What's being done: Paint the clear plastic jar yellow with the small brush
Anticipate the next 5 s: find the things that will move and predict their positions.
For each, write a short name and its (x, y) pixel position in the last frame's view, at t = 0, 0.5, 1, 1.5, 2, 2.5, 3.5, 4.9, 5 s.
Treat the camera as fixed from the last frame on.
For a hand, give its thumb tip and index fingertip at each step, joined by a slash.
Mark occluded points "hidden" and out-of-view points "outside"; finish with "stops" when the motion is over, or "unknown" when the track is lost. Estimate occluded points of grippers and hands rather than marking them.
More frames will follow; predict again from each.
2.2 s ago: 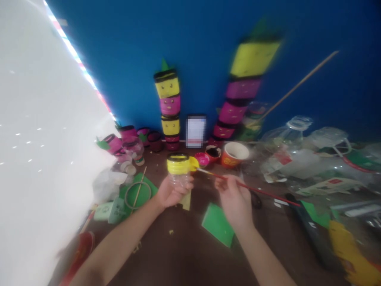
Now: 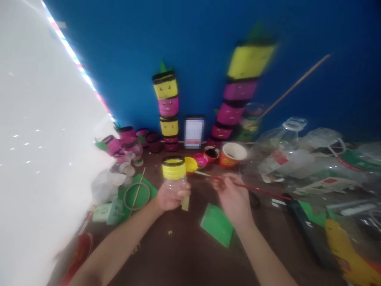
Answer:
left hand: (181, 180)/(184, 184) (182, 179)/(186, 180) (181, 179)/(186, 180) (181, 178)/(187, 178) (181, 178)/(186, 181) (183, 184)/(182, 190) (183, 183)/(181, 190) (176, 171)/(182, 168) (171, 168)/(181, 166)
right hand: (225, 179)/(224, 179) (220, 179)/(218, 182) (222, 179)/(219, 182) (224, 179)/(221, 182) (227, 178)/(224, 181) (223, 179)/(220, 181) (223, 181)/(220, 183) (213, 175)/(211, 174) (210, 171)/(208, 172)

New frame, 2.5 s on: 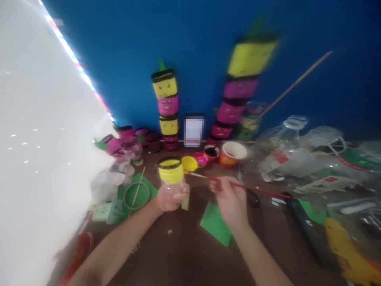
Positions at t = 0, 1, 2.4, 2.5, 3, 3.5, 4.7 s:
clear plastic jar with yellow paint and black rim: (171, 175) (170, 174) (173, 177) (173, 175) (178, 167) (177, 165) (176, 169)
long red-handled paintbrush: (237, 185) (237, 185) (239, 185) (237, 184) (226, 168) (244, 183) (238, 186)
left hand: (183, 183)/(182, 189) (182, 183)/(181, 189) (176, 171)/(182, 167) (171, 167)/(181, 165) (170, 179)/(180, 167) (168, 171)/(181, 168) (172, 170)/(184, 176)
right hand: (223, 178)/(220, 180) (223, 180)/(220, 182) (213, 174)/(211, 173) (209, 170)/(208, 171) (201, 164)/(200, 168) (234, 174)/(230, 176) (227, 180)/(222, 181)

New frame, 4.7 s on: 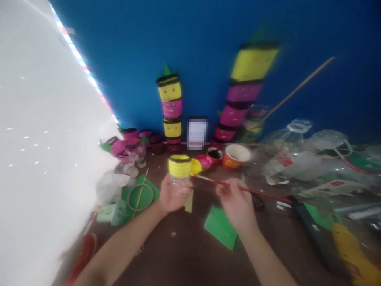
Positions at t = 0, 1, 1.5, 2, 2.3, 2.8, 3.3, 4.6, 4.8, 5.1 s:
left hand: (176, 173)/(188, 178) (177, 174)/(188, 181) (178, 176)/(187, 183) (178, 175)/(187, 181) (180, 177)/(185, 186) (183, 180)/(182, 193) (182, 180)/(182, 191) (177, 173)/(190, 182) (174, 171)/(191, 179) (173, 171)/(191, 178)

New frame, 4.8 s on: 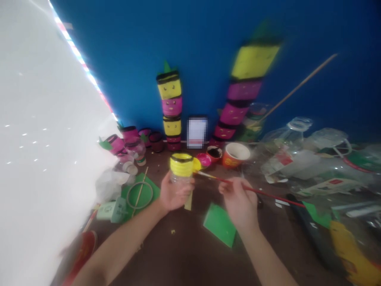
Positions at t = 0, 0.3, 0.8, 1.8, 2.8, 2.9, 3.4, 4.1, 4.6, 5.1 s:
long red-handled paintbrush: (247, 188) (247, 188) (248, 187) (247, 188) (246, 188) (243, 189) (240, 188) (255, 187) (246, 181) (235, 172)
left hand: (174, 169)/(190, 177) (173, 169)/(191, 176) (174, 169)/(190, 173) (173, 169)/(189, 172) (175, 171)/(188, 176) (176, 171)/(187, 177) (181, 177)/(182, 186) (174, 173)/(191, 176) (173, 171)/(188, 171) (174, 180)/(185, 172)
right hand: (234, 180)/(230, 182) (232, 179)/(229, 181) (233, 179)/(229, 181) (233, 180)/(229, 182) (231, 180)/(228, 182) (230, 181)/(226, 183) (228, 182)/(225, 184) (246, 178)/(242, 180) (225, 171)/(221, 172) (210, 165)/(207, 167)

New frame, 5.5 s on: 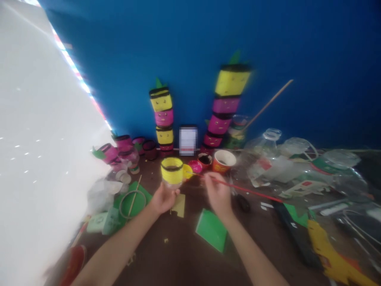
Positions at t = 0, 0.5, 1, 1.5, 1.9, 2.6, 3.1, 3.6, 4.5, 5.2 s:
long red-handled paintbrush: (229, 184) (231, 191) (232, 191) (233, 191) (233, 191) (234, 191) (233, 192) (235, 192) (232, 192) (235, 191)
right hand: (206, 175)/(205, 176) (220, 185)/(219, 186) (219, 184)/(218, 184) (219, 185)/(217, 185) (219, 185)/(218, 186) (220, 185)/(219, 186) (219, 186)/(218, 188) (220, 186)/(219, 188) (218, 185)/(216, 187) (221, 185)/(220, 187)

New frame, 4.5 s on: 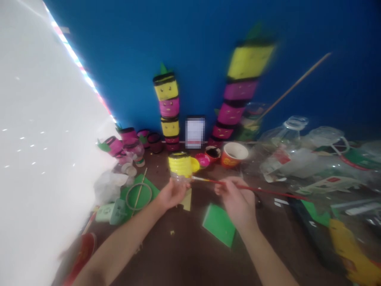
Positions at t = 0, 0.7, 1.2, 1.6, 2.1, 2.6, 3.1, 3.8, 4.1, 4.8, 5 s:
long red-handled paintbrush: (245, 188) (249, 187) (250, 188) (251, 189) (247, 190) (252, 190) (251, 190) (252, 190) (254, 188) (241, 186) (240, 186)
left hand: (176, 173)/(186, 171) (175, 178)/(184, 173) (176, 179)/(184, 171) (177, 181)/(183, 172) (177, 181)/(181, 175) (176, 180)/(182, 170) (176, 180)/(182, 170) (173, 175)/(186, 169) (169, 174)/(188, 173) (168, 177)/(187, 173) (171, 177)/(186, 171)
right hand: (228, 180)/(227, 182) (233, 180)/(230, 182) (230, 181)/(228, 182) (231, 182)/(229, 184) (228, 182)/(227, 183) (230, 182)/(229, 183) (230, 182)/(229, 184) (232, 182)/(230, 183) (234, 180)/(233, 181) (238, 182)/(235, 181) (237, 182)/(235, 182)

